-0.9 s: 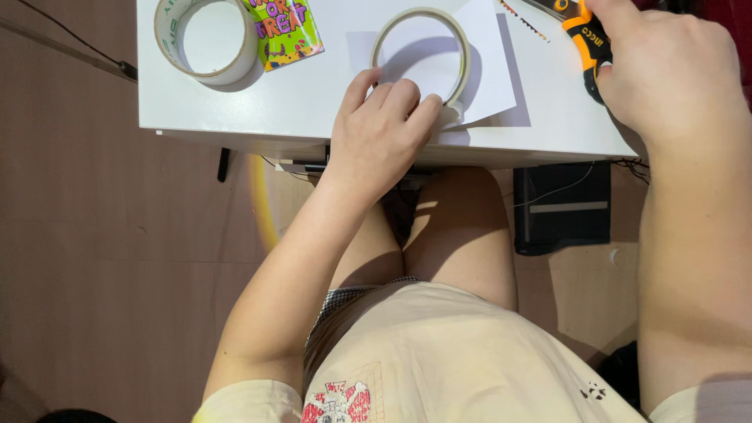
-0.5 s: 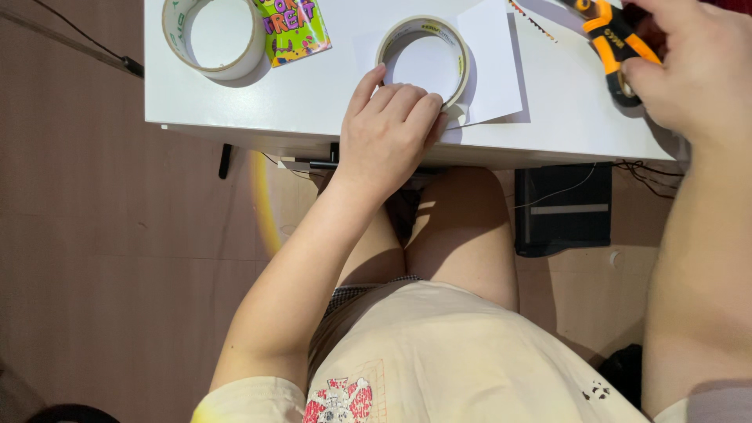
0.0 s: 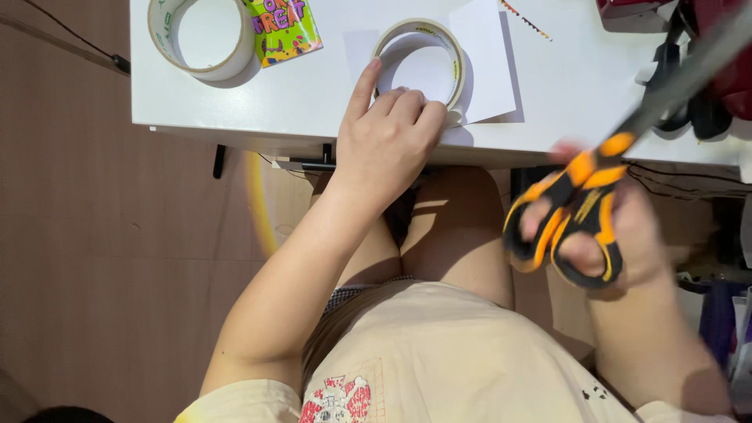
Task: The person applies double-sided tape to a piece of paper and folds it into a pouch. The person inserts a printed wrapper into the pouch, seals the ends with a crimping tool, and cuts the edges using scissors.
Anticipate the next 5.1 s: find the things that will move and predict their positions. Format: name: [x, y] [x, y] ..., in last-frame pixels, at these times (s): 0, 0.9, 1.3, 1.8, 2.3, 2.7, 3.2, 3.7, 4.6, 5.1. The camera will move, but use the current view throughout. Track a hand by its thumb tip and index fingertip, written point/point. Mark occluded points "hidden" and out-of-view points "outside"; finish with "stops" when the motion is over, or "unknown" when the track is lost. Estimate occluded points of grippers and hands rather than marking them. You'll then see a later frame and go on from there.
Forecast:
orange and black scissors: [599, 165] [479, 219] [481, 215] [497, 212] [482, 214] [488, 213] [590, 182] [603, 89] stops
narrow white double-sided tape roll: [418, 66] [420, 77] [419, 69] [423, 68] [418, 62] [392, 71] [409, 69] [399, 77] [456, 99] [664, 133]
left hand: [407, 106]/[418, 123] [419, 113]/[427, 123] [414, 111]/[431, 112] [423, 118]/[428, 133] [427, 111]/[430, 129] [407, 121]/[446, 104] [462, 101]/[440, 108] [405, 123]/[464, 79] [414, 141]/[399, 123] [532, 178]/[523, 177]
right hand: [567, 254]/[555, 151] [520, 251]/[446, 232] [519, 245]/[449, 224] [546, 237]/[467, 224] [524, 244]/[456, 223] [526, 245]/[467, 225] [567, 233]/[580, 184] [606, 139]/[620, 98] [495, 184]/[467, 156] [577, 160]/[593, 136]

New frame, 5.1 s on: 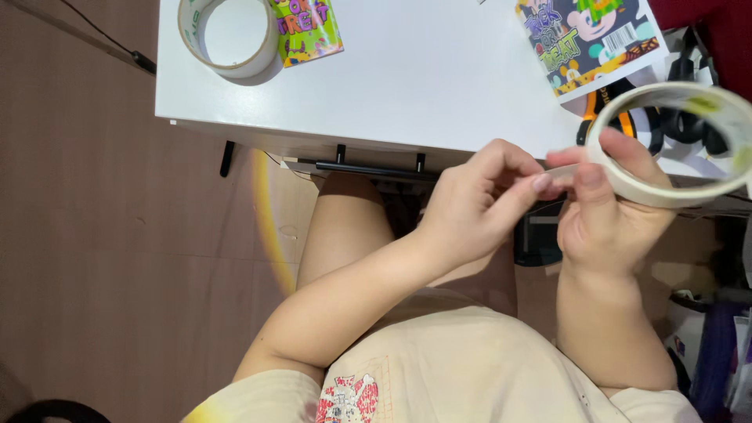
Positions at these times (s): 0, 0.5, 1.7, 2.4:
narrow white double-sided tape roll: [672, 143] outside [534, 49] [529, 46]
white paper with Halloween print on one side: [590, 42] [630, 70] [438, 131] [436, 126]
left hand: [542, 181]/[533, 181] [647, 31]/[678, 28] [415, 129]/[422, 132] [424, 122]/[431, 117]
right hand: [586, 167]/[602, 144] [742, 179]/outside [455, 86]/[467, 67] [453, 81]/[463, 63]

